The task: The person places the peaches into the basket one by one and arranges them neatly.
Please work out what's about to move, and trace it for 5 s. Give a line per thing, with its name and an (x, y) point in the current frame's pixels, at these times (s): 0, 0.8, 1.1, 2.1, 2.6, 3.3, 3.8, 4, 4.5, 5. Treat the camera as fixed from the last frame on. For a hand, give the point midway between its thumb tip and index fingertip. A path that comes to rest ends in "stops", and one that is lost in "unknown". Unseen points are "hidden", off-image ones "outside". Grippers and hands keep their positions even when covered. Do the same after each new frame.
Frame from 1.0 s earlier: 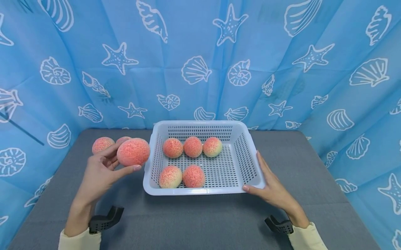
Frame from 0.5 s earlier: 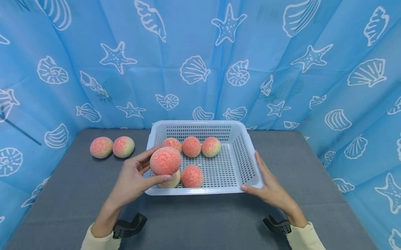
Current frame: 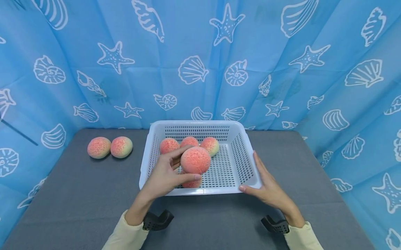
pink and yellow peach: (195, 160) (217, 172) (217, 174) (217, 176) (217, 176) (223, 177) stops
left hand: (201, 160) (226, 174) (226, 177) (226, 178) (224, 179) (224, 171) (211, 171) (209, 170) (196, 161) (169, 152)

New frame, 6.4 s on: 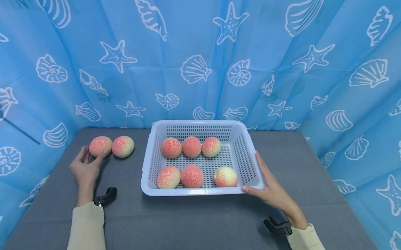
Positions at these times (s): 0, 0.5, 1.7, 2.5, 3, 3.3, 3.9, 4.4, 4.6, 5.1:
pink and yellow peach: (101, 147) (101, 147) (102, 128) (160, 141) (168, 148) (168, 151) (168, 154) stops
left hand: (98, 147) (99, 148) (101, 129) (157, 140) (168, 148) (170, 152) (171, 154) (169, 153) (169, 152) (147, 144)

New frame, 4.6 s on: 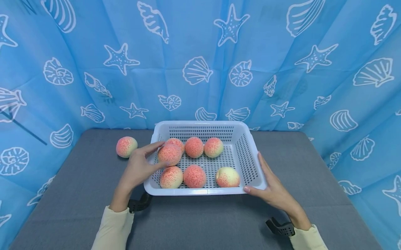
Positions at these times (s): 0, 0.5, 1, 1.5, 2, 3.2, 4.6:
pink and yellow peach: (127, 147) (127, 147) (127, 147) (127, 147) (127, 147) (130, 131) (208, 154)
left hand: (171, 152) (150, 145) (123, 141) (126, 145) (127, 146) (131, 131) (213, 154)

